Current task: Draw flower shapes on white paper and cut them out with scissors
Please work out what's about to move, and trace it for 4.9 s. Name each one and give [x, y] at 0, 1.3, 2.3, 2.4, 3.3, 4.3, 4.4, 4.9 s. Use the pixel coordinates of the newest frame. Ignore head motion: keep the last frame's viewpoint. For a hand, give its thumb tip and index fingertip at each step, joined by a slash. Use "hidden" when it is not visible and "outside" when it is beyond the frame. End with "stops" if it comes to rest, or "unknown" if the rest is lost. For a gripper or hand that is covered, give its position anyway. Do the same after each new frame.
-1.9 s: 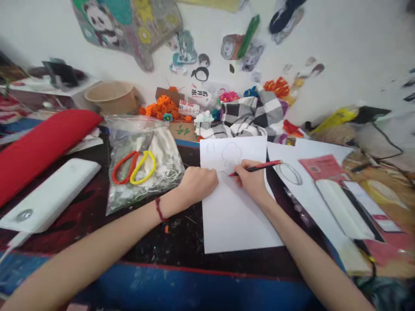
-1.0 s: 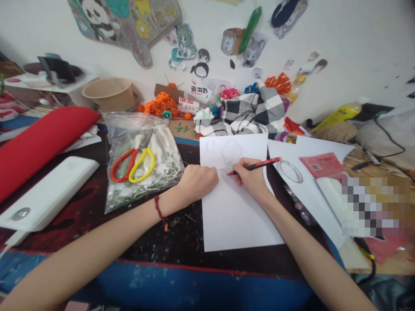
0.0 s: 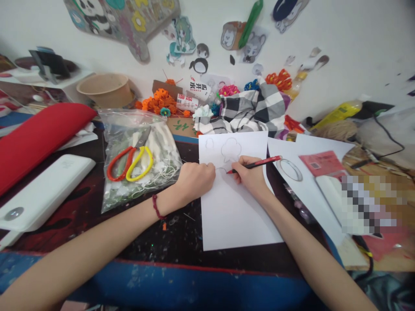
red and black pen: [254, 165] [242, 170] [242, 170] [243, 170] [242, 169] [261, 162] [257, 165] [242, 171]
right hand: [233, 166]/[240, 172] [221, 168]/[227, 176] [221, 168]/[227, 176] [222, 169]/[228, 176] [222, 169]/[227, 176] [241, 160]/[248, 167] [234, 161]/[241, 169] [221, 167]/[228, 176]

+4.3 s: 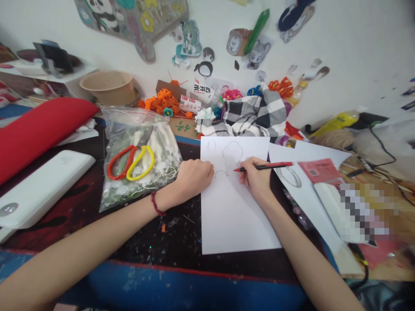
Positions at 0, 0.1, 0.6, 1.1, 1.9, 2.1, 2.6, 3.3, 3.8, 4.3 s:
red and black pen: [263, 167] [258, 170] [244, 174] [242, 174] [260, 170] stops
right hand: [243, 163]/[249, 171] [235, 164]/[242, 173] [222, 170]/[229, 179] [219, 169]/[227, 179] [238, 168]/[243, 175] [237, 169]/[243, 176] [236, 169]/[240, 176] [237, 169]/[242, 176] stops

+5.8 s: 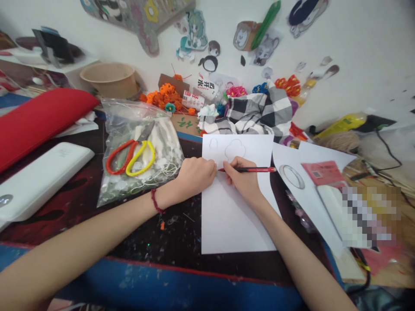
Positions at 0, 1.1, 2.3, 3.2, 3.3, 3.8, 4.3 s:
red and black pen: [247, 170] [253, 169] [256, 169] [266, 169] stops
right hand: [224, 162]/[232, 173] [231, 163]/[235, 172] [237, 165]/[242, 173] [245, 166]/[250, 173] [243, 165]/[248, 173] [241, 168]/[248, 175] [242, 169]/[248, 176]

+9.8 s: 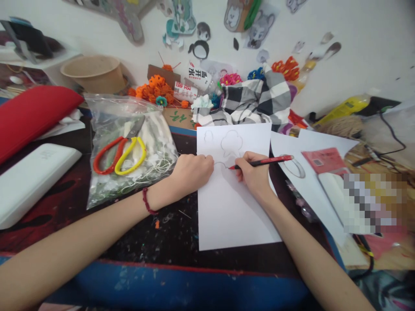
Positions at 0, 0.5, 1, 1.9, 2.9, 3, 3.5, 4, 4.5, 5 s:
right hand: [237, 162]/[243, 170] [238, 162]/[243, 169] [240, 162]/[246, 170] [242, 163]/[249, 171] stops

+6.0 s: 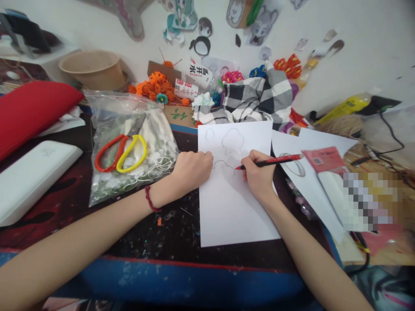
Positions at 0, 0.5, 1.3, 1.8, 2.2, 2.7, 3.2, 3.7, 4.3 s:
red and black pen: [268, 162] [246, 168] [242, 166] stops
right hand: [243, 161]/[252, 169] [221, 161]/[228, 172] [219, 168]/[227, 176] [219, 163]/[225, 172] stops

